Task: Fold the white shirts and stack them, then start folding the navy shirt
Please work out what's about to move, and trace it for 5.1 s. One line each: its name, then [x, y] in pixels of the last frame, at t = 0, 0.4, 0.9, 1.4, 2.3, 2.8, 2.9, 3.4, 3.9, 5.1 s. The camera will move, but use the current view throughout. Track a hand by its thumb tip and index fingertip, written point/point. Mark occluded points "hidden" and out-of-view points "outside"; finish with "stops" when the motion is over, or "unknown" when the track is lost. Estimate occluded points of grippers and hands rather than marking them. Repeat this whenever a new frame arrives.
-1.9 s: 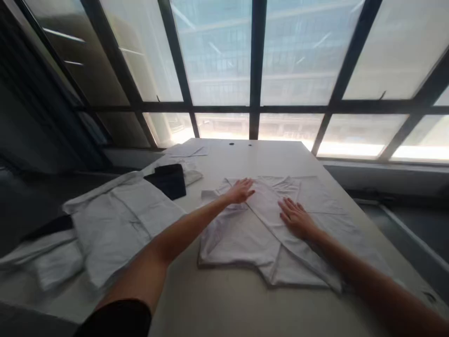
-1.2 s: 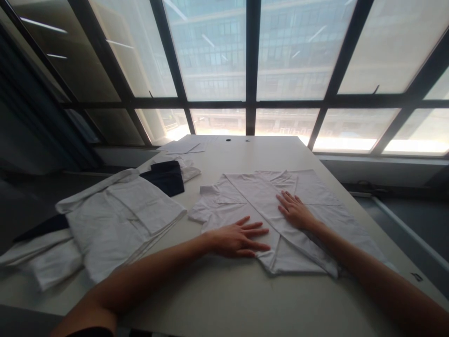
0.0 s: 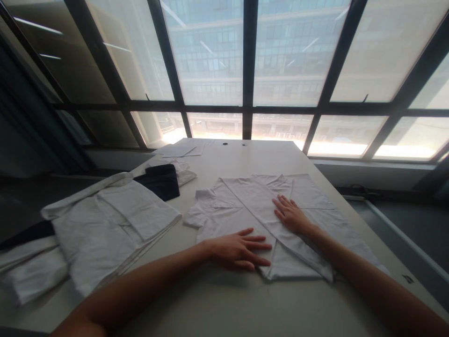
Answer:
left hand: [257, 273]/[272, 266] [255, 279]/[272, 270] [256, 248]/[269, 240] [254, 248]/[264, 233] unknown

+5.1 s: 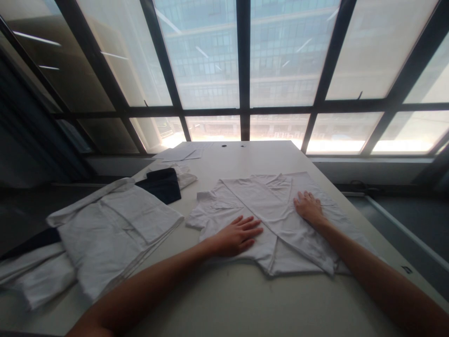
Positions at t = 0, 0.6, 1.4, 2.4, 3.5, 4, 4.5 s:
left hand: [254, 243]/[264, 231] [251, 188]/[254, 186] [263, 191]/[262, 184] [246, 186]/[247, 180] [239, 182]/[236, 175] [253, 188]/[254, 182] [253, 189]/[253, 182]
right hand: [296, 199]/[299, 193] [295, 199]/[298, 193] [295, 199]/[298, 193] [247, 186]/[243, 180] [250, 181]/[253, 175] [252, 183]/[250, 177] [273, 178]/[273, 172]

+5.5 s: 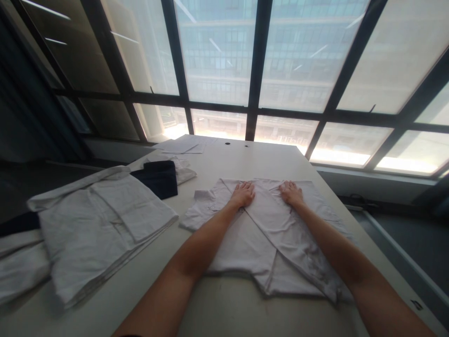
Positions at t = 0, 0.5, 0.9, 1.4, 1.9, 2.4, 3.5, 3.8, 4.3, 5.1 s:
right hand: [281, 186]/[285, 182] [287, 182]/[288, 178] [255, 195]/[254, 187] [276, 193]/[277, 185] [303, 190]/[308, 189] [294, 189]/[295, 186] [306, 191]/[310, 188] [329, 194]/[348, 196] [317, 191]/[321, 190] [307, 192]/[314, 190]

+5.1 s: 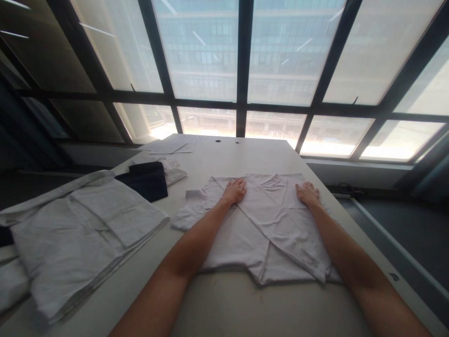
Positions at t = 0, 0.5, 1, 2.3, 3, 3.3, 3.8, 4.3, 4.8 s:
right hand: [297, 185]/[303, 182] [291, 183]/[294, 176] [286, 183]/[290, 180] [259, 185]/[258, 179] [288, 178]/[289, 175] [297, 177]/[300, 174] [268, 183]/[269, 179] [268, 179]/[272, 176] [290, 173]/[289, 172]

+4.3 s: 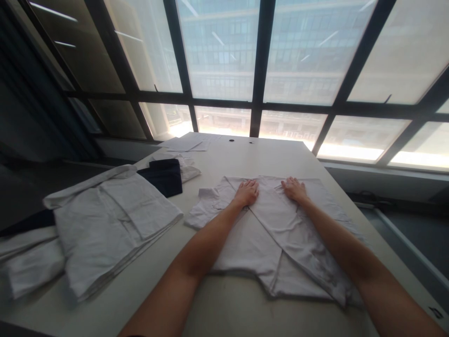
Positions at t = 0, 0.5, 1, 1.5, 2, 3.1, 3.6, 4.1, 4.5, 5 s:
right hand: [282, 182]/[286, 179] [306, 177]/[305, 175] [299, 179]/[299, 176] [301, 179]/[297, 178] [296, 183]/[295, 179] [308, 184]/[310, 180] [284, 184]/[285, 177] [267, 192]/[268, 185] stops

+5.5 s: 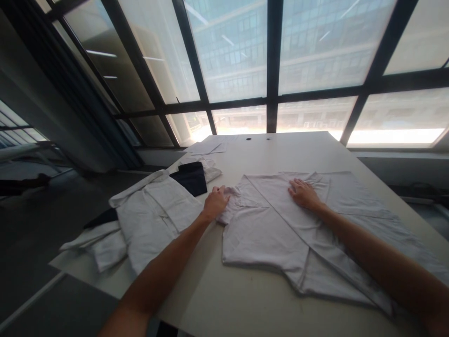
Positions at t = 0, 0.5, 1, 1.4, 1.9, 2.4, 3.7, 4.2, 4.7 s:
left hand: [229, 196]/[225, 189] [227, 198]/[224, 195] [243, 195]/[242, 179] [246, 196]/[249, 189] [256, 211]/[256, 197] [258, 214]/[259, 199] [250, 224]/[256, 209] [244, 212]/[247, 199] [245, 214]/[249, 203]
right hand: [290, 189]/[290, 181] [290, 189]/[290, 182] [290, 189]/[290, 182] [290, 189]/[290, 182] [290, 189]/[290, 182] [259, 191]/[253, 186] [243, 187]/[238, 182] [246, 183]/[239, 177] [235, 191]/[230, 187]

